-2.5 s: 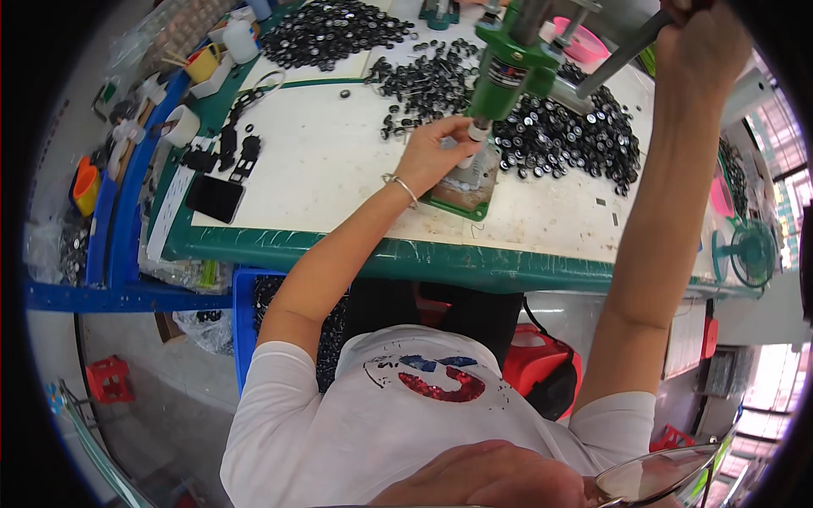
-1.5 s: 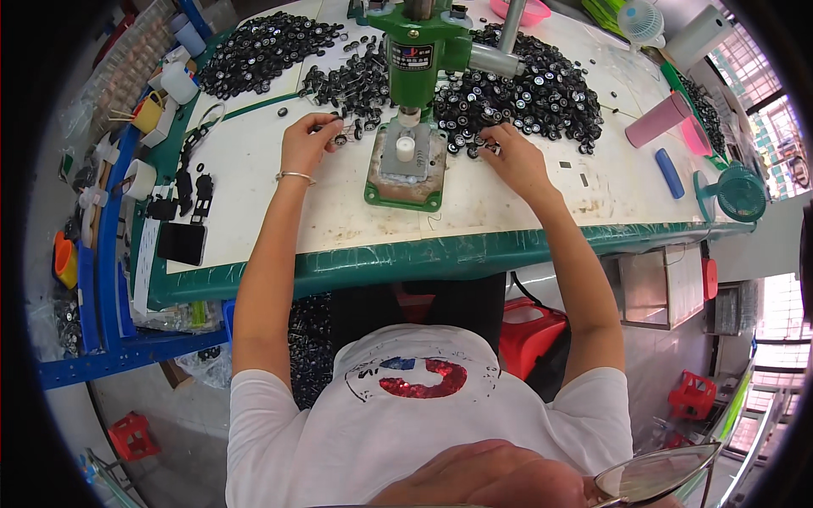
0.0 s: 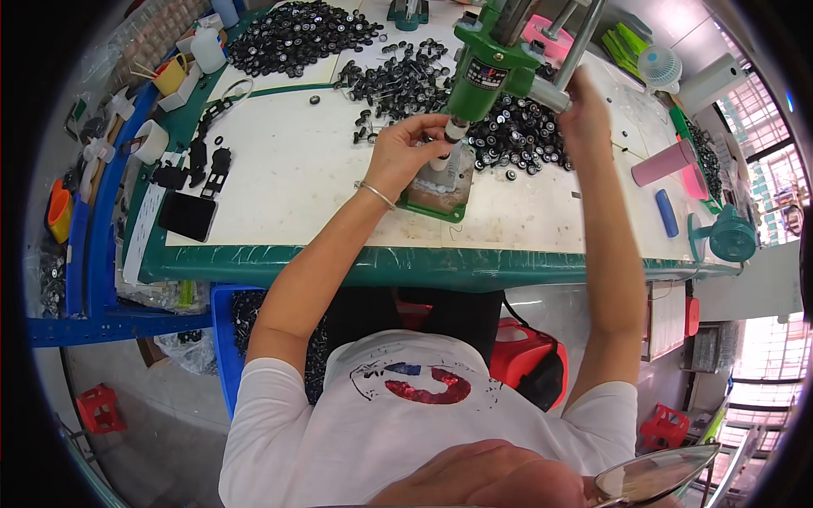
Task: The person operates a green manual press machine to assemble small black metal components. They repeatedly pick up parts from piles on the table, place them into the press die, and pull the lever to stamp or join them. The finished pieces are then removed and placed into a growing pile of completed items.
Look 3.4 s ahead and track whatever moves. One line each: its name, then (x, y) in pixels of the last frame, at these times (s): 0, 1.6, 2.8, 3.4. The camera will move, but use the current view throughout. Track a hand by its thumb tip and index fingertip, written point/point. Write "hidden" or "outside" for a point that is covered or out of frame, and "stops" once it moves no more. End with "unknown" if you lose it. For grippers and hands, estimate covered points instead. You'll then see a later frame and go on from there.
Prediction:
metal press lever: (579, 42) (596, 45) (572, 53) (572, 53)
bunch of black toy wheels on axles: (429, 137) (436, 130) (385, 127) (380, 135)
left hand: (448, 150)/(448, 122) (438, 133)/(439, 117) (384, 132)/(392, 120) (397, 142)/(398, 125)

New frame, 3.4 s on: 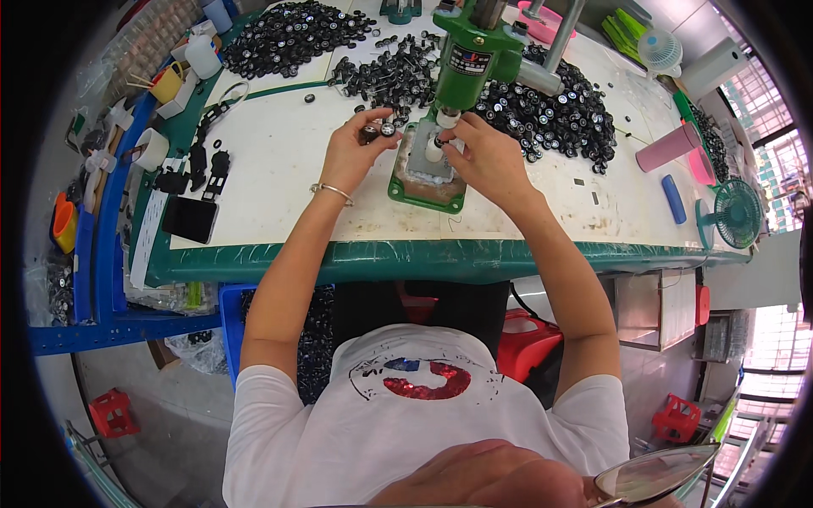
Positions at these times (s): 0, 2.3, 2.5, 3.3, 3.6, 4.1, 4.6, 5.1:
metal press lever: (564, 33) hidden (606, 43) (571, 15) (566, 30) stops
bunch of black toy wheels on axles: (373, 130) (417, 135) (415, 135) (365, 137) (329, 151) (374, 132) (379, 136) (354, 119)
small black toy wheel: hidden hidden hidden hidden hidden (493, 161) (464, 135) (435, 143)
left hand: (391, 136)/(391, 118) (444, 139)/(441, 132) (443, 137)/(440, 130) (369, 115)/(372, 121) (338, 118)/(348, 122) (365, 133)/(370, 128) (371, 139)/(379, 133) (379, 118)/(375, 109)

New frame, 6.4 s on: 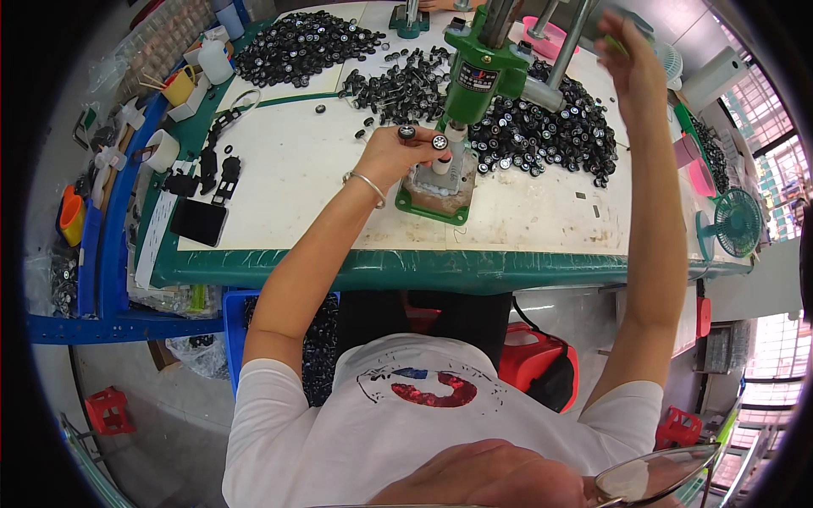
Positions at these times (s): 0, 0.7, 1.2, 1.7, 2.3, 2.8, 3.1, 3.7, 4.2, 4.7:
metal press lever: (570, 42) (572, 48) hidden hidden (584, 42) (573, 52) (568, 59) stops
bunch of black toy wheels on axles: (414, 137) (434, 137) (431, 140) (430, 142) (420, 138) (239, 237) hidden hidden hidden hidden
small black toy wheel: hidden hidden hidden hidden hidden hidden hidden (506, 165) (449, 150) (451, 157)
left hand: (447, 152)/(443, 142) (457, 150)/(451, 140) (454, 152)/(447, 140) (452, 153)/(447, 143) (442, 135)/(437, 136) (249, 224)/(251, 221) (220, 332)/(211, 322) (381, 172)/(389, 158) (392, 162)/(392, 156) (399, 158)/(401, 149)
right hand: (635, 27)/(612, 18) outside unknown

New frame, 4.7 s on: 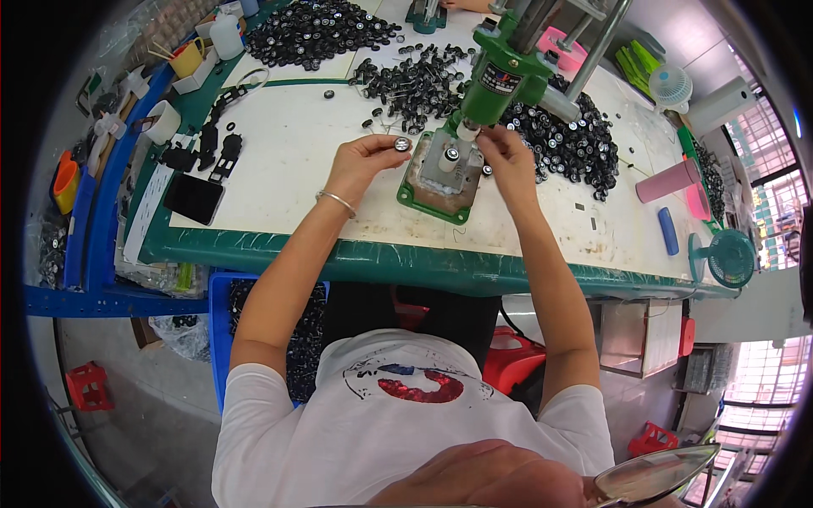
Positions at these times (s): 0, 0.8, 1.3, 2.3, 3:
green manual press machine: (489, 97) (494, 97) (465, 103) (470, 111) (479, 105)
black toy wheel with axle: (401, 145) (435, 181) (424, 182) (460, 175) (459, 179)
left hand: (401, 153)/(404, 144) (435, 196)/(434, 190) (416, 194)/(418, 183) (441, 181)/(443, 173) (441, 184)/(445, 176)
right hand: (478, 142)/(480, 130) (464, 61)/(466, 68) (450, 64)/(439, 56) (452, 81)/(443, 72) (453, 76)/(446, 73)

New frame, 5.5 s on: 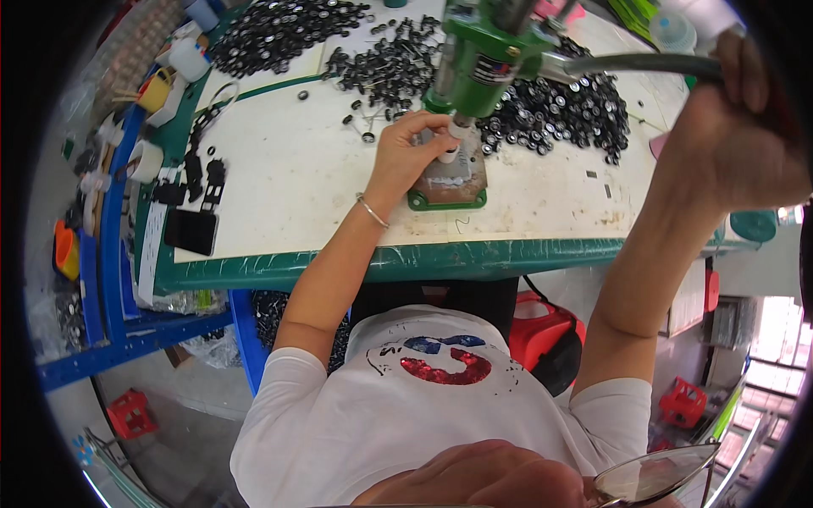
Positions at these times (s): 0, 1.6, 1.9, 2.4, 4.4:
metal press lever: (645, 63) (572, 27) (572, 27) (572, 27) hidden
black toy wheel with axle: (447, 135) (350, 127) (379, 130) (390, 134) (430, 136)
black toy wheel with axle: hidden (389, 118) (420, 111) (430, 121) (458, 133)
small black toy wheel: hidden (545, 136) (490, 124) (449, 145) (453, 147)
left hand: (455, 142)/(452, 128) (389, 128)/(391, 116) (419, 125)/(419, 117) (429, 136)/(428, 128) (464, 139)/(464, 123)

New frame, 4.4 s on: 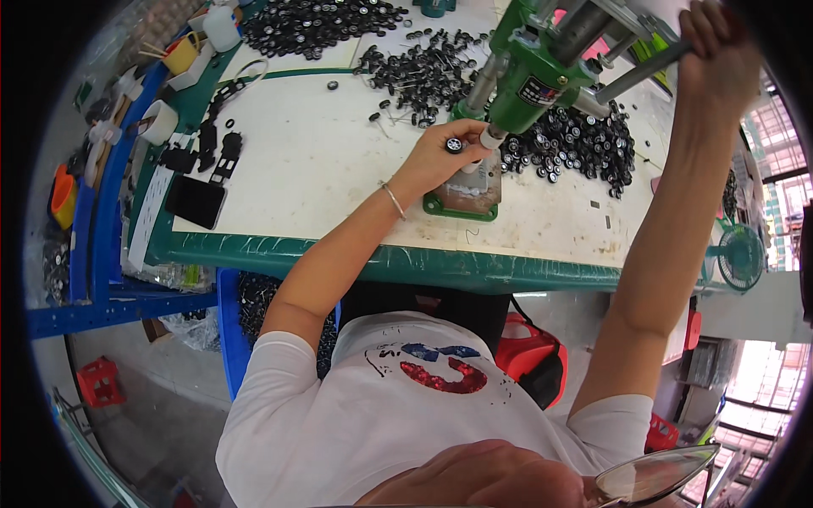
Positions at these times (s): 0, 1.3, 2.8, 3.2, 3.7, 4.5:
metal press lever: hidden (603, 55) (624, 63) (624, 73) (621, 71) (618, 67)
black toy wheel with axle: (453, 145) (376, 103) (445, 137) (444, 138) (438, 140) (377, 100)
black toy wheel with axle: (480, 146) hidden (461, 138) (458, 139) (452, 141) hidden
left hand: (485, 153)/(487, 138) (389, 113)/(374, 113) (485, 153)/(485, 147) (479, 152)/(477, 145) (476, 155)/(474, 147) (419, 97)/(422, 91)

